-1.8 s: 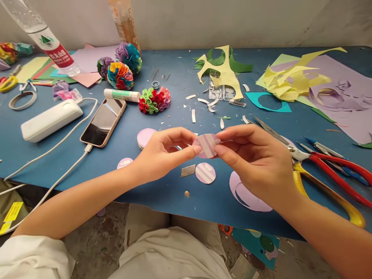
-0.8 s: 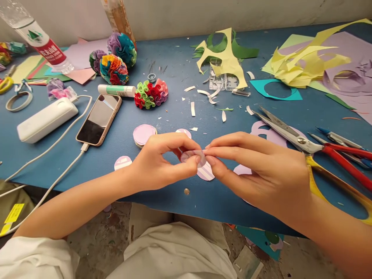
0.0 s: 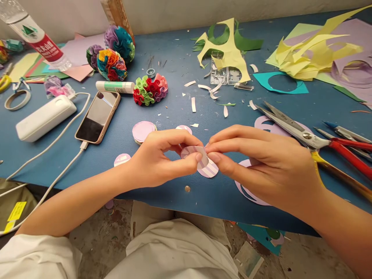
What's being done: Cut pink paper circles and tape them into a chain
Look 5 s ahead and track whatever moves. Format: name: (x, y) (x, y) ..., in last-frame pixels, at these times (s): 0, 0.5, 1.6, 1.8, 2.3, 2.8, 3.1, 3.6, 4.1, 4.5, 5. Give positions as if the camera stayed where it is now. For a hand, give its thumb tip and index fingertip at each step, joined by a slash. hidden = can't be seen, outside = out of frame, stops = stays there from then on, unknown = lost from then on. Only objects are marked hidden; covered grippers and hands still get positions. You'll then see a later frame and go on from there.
pink paper circle: (195, 157) (197, 157) (199, 147) (200, 145) (201, 150) (197, 143) (199, 140) (200, 148) (200, 150) (198, 154) (198, 157)
left hand: (197, 155)/(203, 158) (206, 156)/(204, 157) (202, 144)/(201, 144) (200, 146)/(205, 148) (200, 146)/(201, 151) (176, 115)/(176, 116) (200, 134)/(193, 138) (200, 147)/(205, 144) (200, 148)/(202, 150) (199, 151)/(201, 155) (201, 155)/(201, 157)
right hand: (210, 149)/(207, 162) (211, 149)/(208, 159) (209, 147)/(207, 157) (210, 147)/(203, 156) (209, 149)/(205, 158) (207, 137)/(208, 146) (209, 135)/(207, 145) (210, 142)/(203, 142) (209, 143)/(201, 149) (207, 147)/(204, 155) (210, 148)/(203, 155)

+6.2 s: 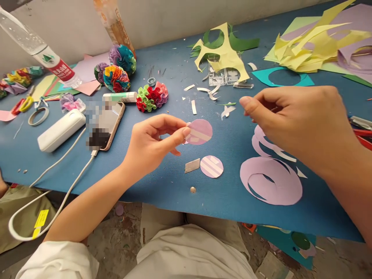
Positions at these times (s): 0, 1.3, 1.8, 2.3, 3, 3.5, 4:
pink paper circle: (199, 132) (202, 133) (197, 146) (197, 155) (199, 153) (198, 157) hidden
curved white tape backing strip: (230, 110) (218, 111) stops
left hand: (192, 128)/(187, 129) (201, 143)/(198, 146) (196, 151)/(198, 156) (197, 157)/(198, 162) (198, 155)/(190, 165) (194, 157)/(188, 168) (195, 159)/(190, 171)
right hand: (241, 99)/(252, 117) (210, 135)/(214, 115) (206, 145)/(200, 148) (208, 149)/(200, 154) (208, 148)/(203, 152) (208, 149)/(204, 159) (207, 149)/(205, 160)

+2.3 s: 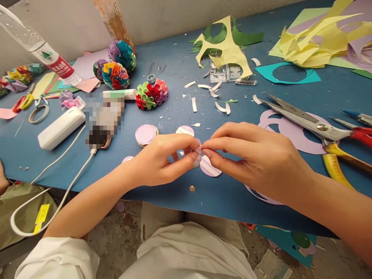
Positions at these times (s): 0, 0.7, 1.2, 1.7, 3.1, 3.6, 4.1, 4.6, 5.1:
pink paper circle: (196, 153) (198, 152) (198, 155) hidden (202, 149) (200, 145) (204, 148) (196, 125) (198, 127)
long white tape backing strip: hidden hidden hidden hidden hidden hidden hidden (223, 126) (243, 137)
left hand: (197, 155)/(198, 161) (197, 153)/(189, 163) (193, 155)/(187, 167) (194, 157)/(189, 170) (197, 151)/(193, 161) (197, 152)/(194, 160) (199, 152)/(197, 160) (193, 127)/(192, 139) (195, 126)/(190, 134)
right hand: (207, 148)/(200, 152) (207, 146)/(203, 150) (207, 147)/(203, 157) (207, 147)/(204, 159) (207, 145)/(207, 150) (206, 145)/(202, 148) (212, 142)/(211, 148) (239, 119)/(243, 132) (253, 103)/(251, 94)

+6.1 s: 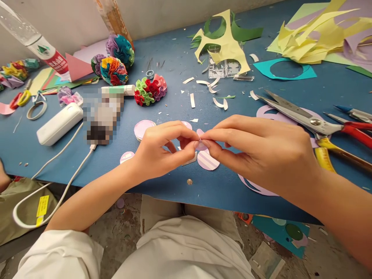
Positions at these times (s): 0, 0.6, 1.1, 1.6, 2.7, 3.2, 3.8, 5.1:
pink paper circle: (201, 140) (202, 150) (202, 152) (205, 149) (207, 147) (207, 147) (207, 147) (199, 145)
right hand: (205, 139)/(201, 140) (208, 142)/(204, 146) (210, 142)/(203, 146) (208, 137)/(205, 141) (203, 142)/(199, 123) (204, 141)/(197, 119) (203, 143)/(197, 123) (203, 140)/(200, 147)

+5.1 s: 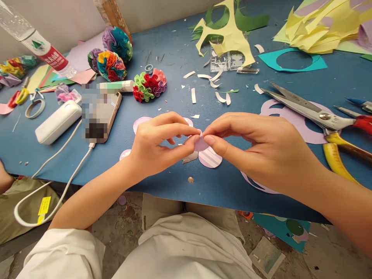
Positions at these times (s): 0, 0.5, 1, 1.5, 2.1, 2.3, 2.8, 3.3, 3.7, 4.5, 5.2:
pink paper circle: (201, 142) (201, 148) (201, 147) (198, 138) (206, 131) (202, 129) (200, 131) (200, 140) (199, 146) (201, 145) (205, 137)
small white tape backing piece: hidden hidden hidden (194, 135) (202, 126) (198, 122) hidden hidden hidden hidden (208, 123)
left hand: (199, 135)/(200, 135) (200, 138)/(201, 142) (199, 138)/(201, 141) (183, 122)/(186, 124) (199, 136)/(196, 137) (193, 130)/(193, 131) (196, 133)/(198, 133) (194, 138)/(201, 140) (191, 141)/(200, 148) (194, 142)/(202, 144) (196, 137)/(203, 134)
right hand: (205, 136)/(201, 144) (206, 141)/(203, 152) (205, 140)/(203, 150) (206, 125)/(204, 132) (216, 117)/(217, 117) (210, 120)/(212, 122) (209, 127)/(200, 132) (207, 134)/(202, 138) (208, 138)/(201, 146) (209, 137)/(207, 147) (210, 119)/(204, 124)

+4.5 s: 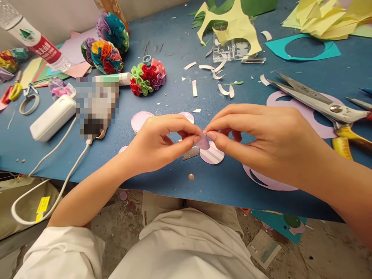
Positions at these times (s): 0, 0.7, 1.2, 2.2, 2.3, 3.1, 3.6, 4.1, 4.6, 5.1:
pink paper circle: (202, 140) (207, 132) (199, 124) (182, 116) (187, 114) (129, 122) (136, 119) (138, 120) (140, 120) (129, 119)
small white tape backing piece: hidden (211, 116) (244, 100) (222, 93) (235, 81) (214, 91) (215, 98) (214, 99) (208, 107) (207, 103)
left hand: (195, 137)/(204, 139) (198, 131)/(205, 128) (192, 123)/(197, 113) (187, 108)/(190, 117) (185, 112)/(189, 104) (124, 120)/(133, 120) (130, 128)/(138, 127) (129, 131)/(141, 127) (148, 137)/(156, 124) (200, 111)/(206, 109)
right hand: (211, 132)/(209, 142) (213, 112)/(207, 118) (242, 96)/(246, 95) (227, 92)/(220, 89) (238, 80)/(233, 71) (218, 87)/(208, 94) (224, 93)/(210, 100) (221, 95)/(209, 101) (210, 101)/(204, 92) (207, 101)/(203, 100)

